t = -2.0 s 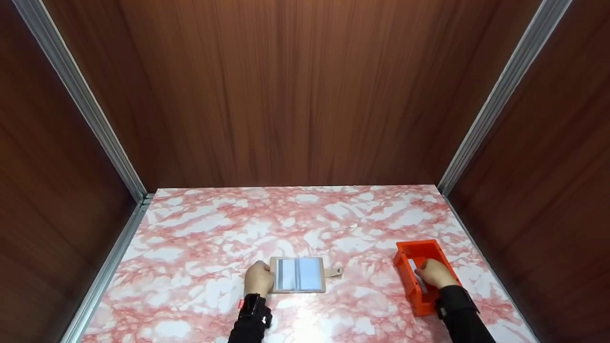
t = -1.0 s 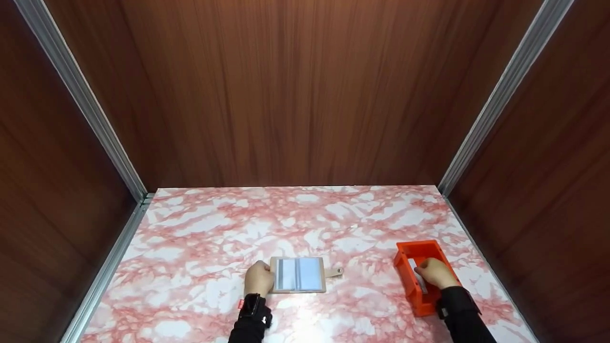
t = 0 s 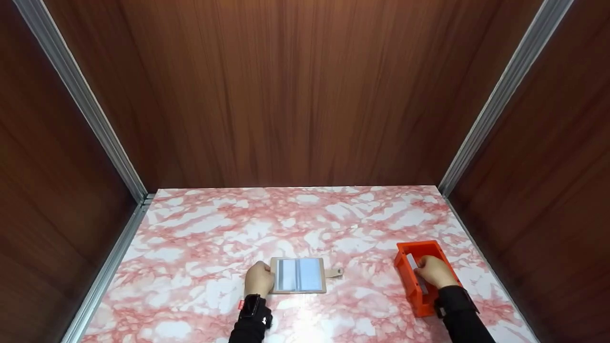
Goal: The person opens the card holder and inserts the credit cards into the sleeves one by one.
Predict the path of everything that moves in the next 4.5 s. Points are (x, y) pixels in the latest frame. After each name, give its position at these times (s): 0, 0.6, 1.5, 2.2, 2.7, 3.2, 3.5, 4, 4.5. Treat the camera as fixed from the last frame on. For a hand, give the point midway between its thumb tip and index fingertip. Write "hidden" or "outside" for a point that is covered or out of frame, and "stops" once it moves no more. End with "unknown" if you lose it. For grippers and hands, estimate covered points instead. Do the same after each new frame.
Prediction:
white card with black stripe: (416, 269) (416, 265) (424, 258) (417, 244) (397, 240) (376, 237) (367, 239) (353, 245) (340, 252)
right hand: (423, 267) (427, 265) (439, 256) (431, 243) (410, 239) (389, 238) (380, 239) (366, 244) (354, 251)

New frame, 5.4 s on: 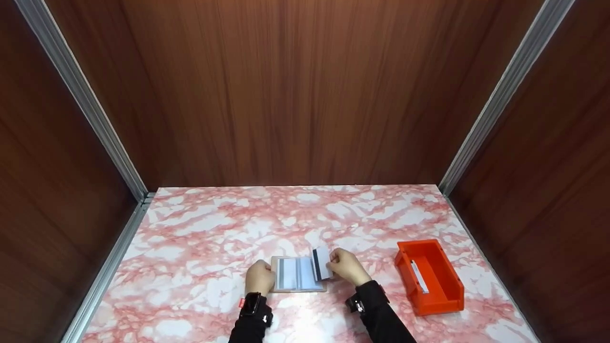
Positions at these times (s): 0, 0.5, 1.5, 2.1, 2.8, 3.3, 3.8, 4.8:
white card with black stripe: (322, 263) (313, 269) (306, 272) (305, 271) (300, 272) (297, 273) (306, 269) (304, 269)
right hand: (335, 261) (326, 267) (318, 269) stops

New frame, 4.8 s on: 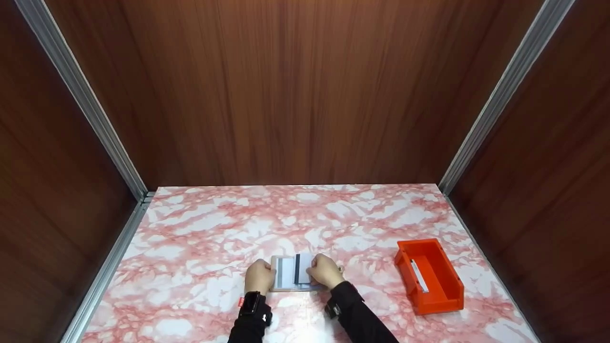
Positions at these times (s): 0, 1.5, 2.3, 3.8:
white card with black stripe: (304, 269) (292, 271) stops
right hand: (315, 266) (305, 267) (303, 266) (372, 242)

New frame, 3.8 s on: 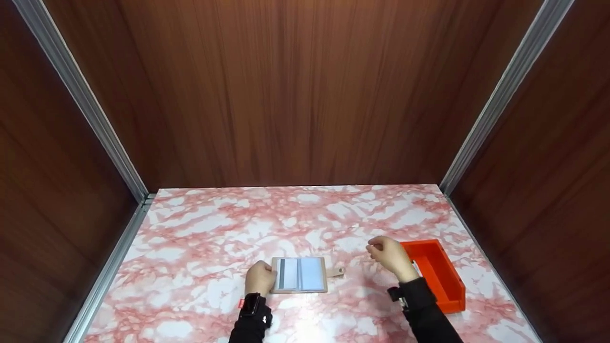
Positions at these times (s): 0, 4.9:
right hand: (373, 243) (426, 265)

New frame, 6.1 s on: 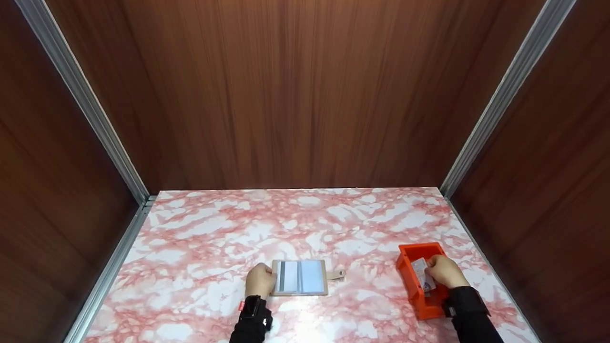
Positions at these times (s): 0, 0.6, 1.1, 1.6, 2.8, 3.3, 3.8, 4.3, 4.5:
silver patterned credit card: (423, 274) (432, 268) (425, 254) (405, 251) (355, 257) (344, 261) (334, 264) (321, 269) (318, 270)
left hand: (277, 270) (278, 271) (277, 271) (277, 271) (277, 271) (277, 269) (284, 261) (301, 261) (306, 261)
right hand: (436, 267) (446, 259) (439, 245) (418, 242) (369, 249) (356, 253) (346, 255) (333, 261) (330, 262)

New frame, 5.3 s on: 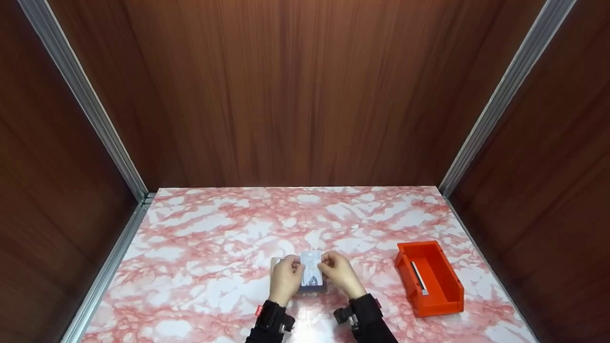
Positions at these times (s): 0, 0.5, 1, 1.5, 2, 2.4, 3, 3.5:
silver patterned credit card: (311, 269) (310, 268) (302, 267) (296, 268) (292, 270) stops
left hand: (307, 260) (306, 259) (299, 258) (294, 259) (291, 261) (290, 264) stops

